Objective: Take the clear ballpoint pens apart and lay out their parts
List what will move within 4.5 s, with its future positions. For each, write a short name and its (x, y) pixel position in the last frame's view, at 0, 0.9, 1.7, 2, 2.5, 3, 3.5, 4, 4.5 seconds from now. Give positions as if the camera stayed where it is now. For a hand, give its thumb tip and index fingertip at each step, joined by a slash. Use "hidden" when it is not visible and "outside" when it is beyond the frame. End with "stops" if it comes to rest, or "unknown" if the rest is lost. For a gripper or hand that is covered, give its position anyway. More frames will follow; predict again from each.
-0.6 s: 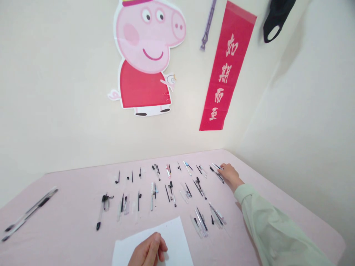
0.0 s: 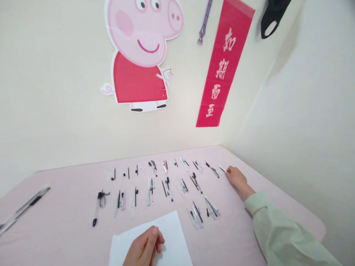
white and clear pen parts: (224, 170) (205, 182) (209, 184) (209, 186) (208, 187) stops
clear pen with black grip: (26, 209) (26, 209) (26, 209) (26, 209) (9, 217) (48, 209) (156, 198) (151, 222) (147, 230)
left hand: (159, 227)/(162, 247) (161, 228)/(163, 249) (161, 228)/(163, 249) (156, 228)/(161, 243) (26, 224)/(28, 221) (40, 219)/(42, 232) (145, 206)/(145, 217) (142, 190)/(156, 191) (139, 199)/(153, 202)
right hand: (227, 173)/(227, 173) (208, 186)/(210, 186) (211, 190)/(214, 187) (212, 189)/(214, 188) (192, 191)/(192, 189) (157, 220)/(158, 224) (148, 192)/(145, 197) (139, 201)/(142, 212) (135, 204)/(139, 213)

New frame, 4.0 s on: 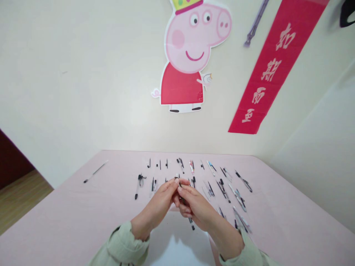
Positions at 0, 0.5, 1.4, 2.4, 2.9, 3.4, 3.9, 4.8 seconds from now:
clear pen with black grip: (186, 207) (182, 212) (184, 207) (183, 198) (184, 201) (184, 201) (183, 204) (182, 197)
left hand: (179, 179)/(189, 183) (176, 185)/(185, 192) (179, 183)/(181, 191) (176, 178)/(177, 184) (177, 179)/(182, 181) (176, 178)/(179, 179) (177, 178)/(183, 183) (174, 176)/(178, 178)

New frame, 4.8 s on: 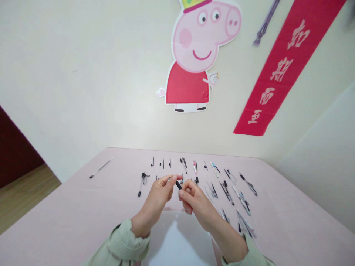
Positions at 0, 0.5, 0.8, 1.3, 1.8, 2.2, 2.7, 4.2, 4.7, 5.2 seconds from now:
clear pen with black grip: (186, 197) (184, 197) (183, 198) (184, 196) (194, 201) (185, 192) (182, 200) (133, 172) stops
thin black ink refill: hidden hidden (171, 179) (174, 179) (159, 176) (180, 192) hidden hidden hidden hidden
left hand: (178, 175)/(182, 178) (175, 174)/(180, 177) (169, 170)/(175, 172) (175, 176)/(178, 177) (153, 165)/(153, 170) (176, 178)/(175, 184) (182, 182)/(182, 192) (136, 164)/(134, 162) (124, 169)/(127, 167) (124, 176)/(128, 175)
right hand: (179, 188)/(182, 194) (181, 186)/(180, 196) (179, 187)/(175, 195) (181, 185)/(176, 193) (189, 202)/(190, 206) (180, 186)/(178, 191) (176, 190)/(177, 198) (162, 210)/(163, 218) stops

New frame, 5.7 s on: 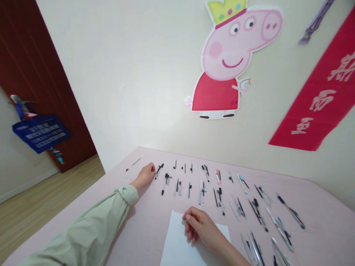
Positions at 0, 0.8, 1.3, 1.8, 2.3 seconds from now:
clear pen with black cap: (134, 164) (167, 165) (213, 205) (207, 215) (201, 224)
left hand: (153, 172)/(155, 171) (162, 172)/(162, 174) (200, 183)/(205, 185) (201, 186)/(212, 192) (195, 186)/(200, 203)
right hand: (184, 215)/(184, 221) (189, 204)/(188, 209) (208, 189)/(204, 198) (201, 194)/(199, 204) (195, 199)/(192, 207)

